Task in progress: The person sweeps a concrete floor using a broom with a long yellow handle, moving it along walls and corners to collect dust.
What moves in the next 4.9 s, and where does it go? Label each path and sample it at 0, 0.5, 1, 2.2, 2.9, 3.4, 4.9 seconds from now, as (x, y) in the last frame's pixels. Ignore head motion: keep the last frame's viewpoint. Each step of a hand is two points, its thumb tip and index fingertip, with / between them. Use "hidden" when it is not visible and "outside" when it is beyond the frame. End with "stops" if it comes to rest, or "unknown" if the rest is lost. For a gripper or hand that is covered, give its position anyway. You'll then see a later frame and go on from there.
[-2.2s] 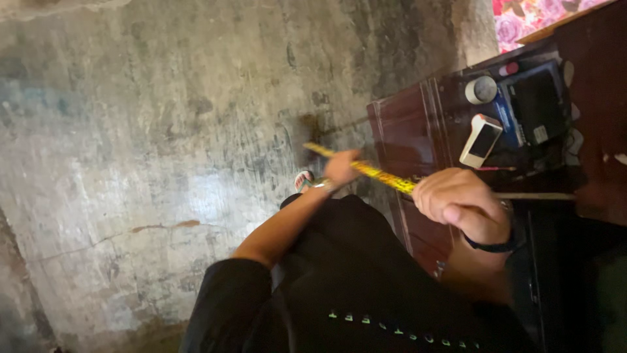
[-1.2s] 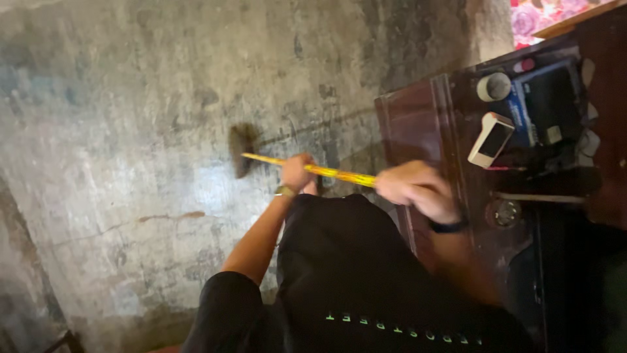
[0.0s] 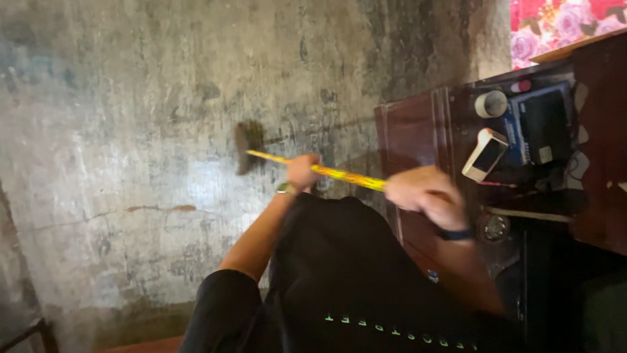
broom with long yellow handle: (321, 171) (365, 165) (272, 165) (262, 118) (438, 2) (308, 15) outside
left hand: (323, 171)/(317, 167) (378, 159)/(370, 159) (281, 165)/(274, 166) (265, 128)/(260, 129) (444, 41)/(432, 41) (304, 53)/(299, 54) (326, 36)/(315, 41)
right hand: (427, 199)/(424, 209) (353, 222)/(372, 216) (332, 190)/(334, 192) (320, 119)/(325, 120) outside outside outside

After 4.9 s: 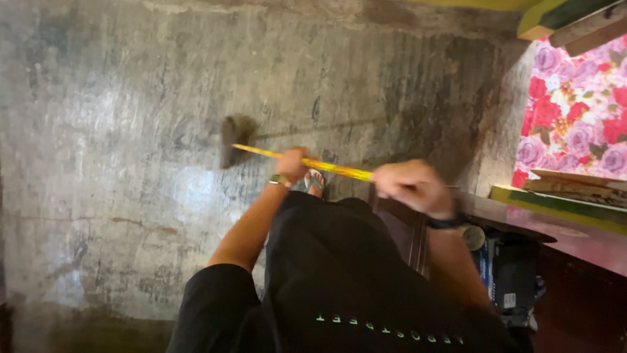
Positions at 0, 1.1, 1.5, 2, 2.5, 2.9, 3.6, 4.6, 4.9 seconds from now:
broom with long yellow handle: (312, 163) (287, 171) (408, 187) (322, 184) (325, 179) (411, 182) (292, 169) (318, 175) (324, 162)
left hand: (317, 160)/(306, 160) (291, 164)/(283, 163) (405, 189)/(403, 174) (325, 172)/(322, 167) (319, 173)/(317, 169) (420, 181)/(413, 175) (291, 163)/(286, 163) (317, 171)/(316, 168) (325, 159)/(320, 155)
right hand: (389, 188)/(391, 195) (345, 209)/(356, 209) (503, 278)/(500, 279) (345, 242)/(361, 234) (411, 215)/(411, 221) (398, 240)/(436, 241) (359, 202)/(356, 204) (359, 220)/(368, 217) (418, 200)/(414, 206)

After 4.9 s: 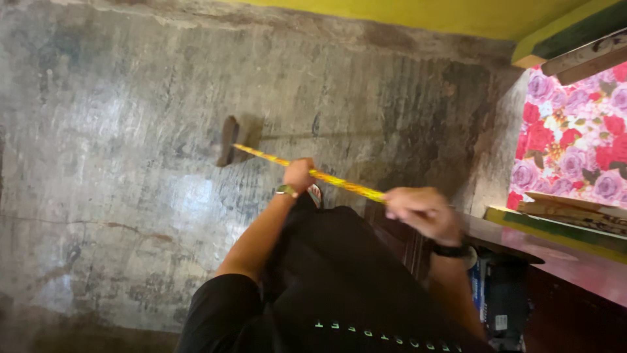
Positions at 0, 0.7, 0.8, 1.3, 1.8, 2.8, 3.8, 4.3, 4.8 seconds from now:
broom with long yellow handle: (316, 175) (362, 121) (327, 108) (244, 69) (349, 62) (312, 56) (236, 56) (349, 55) (248, 56)
left hand: (319, 172)/(314, 168) (383, 135)/(375, 133) (344, 123)/(342, 123) (257, 91)/(251, 86) (374, 100)/(366, 96) (324, 94)/(319, 91) (254, 82)/(248, 79) (373, 96)/(366, 94) (266, 90)/(262, 88)
right hand: (401, 213)/(398, 220) (325, 133)/(358, 130) (303, 119)/(335, 112) (284, 60)/(283, 61) (290, 31)/(326, 30) (346, 5)/(362, 18) (269, 33)/(269, 38) (302, 24)/(342, 13) (243, 26)/(263, 30)

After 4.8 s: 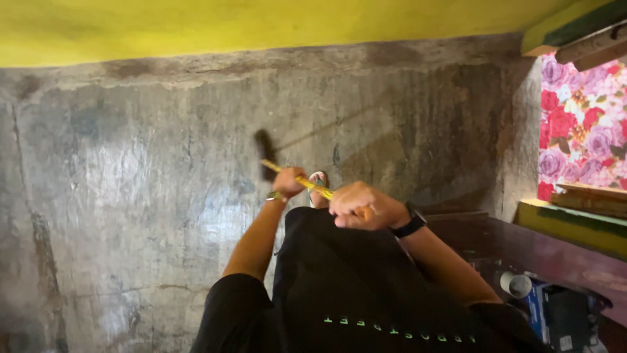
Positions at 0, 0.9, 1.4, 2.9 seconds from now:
broom with long yellow handle: (305, 182) (398, 176) (295, 183) (305, 177)
left hand: (310, 181)/(305, 179) (415, 176)/(405, 169) (302, 178)/(296, 179) (306, 173)/(301, 173)
right hand: (334, 224)/(349, 217) (369, 230)/(406, 222) (335, 216)/(345, 217) (365, 198)/(369, 202)

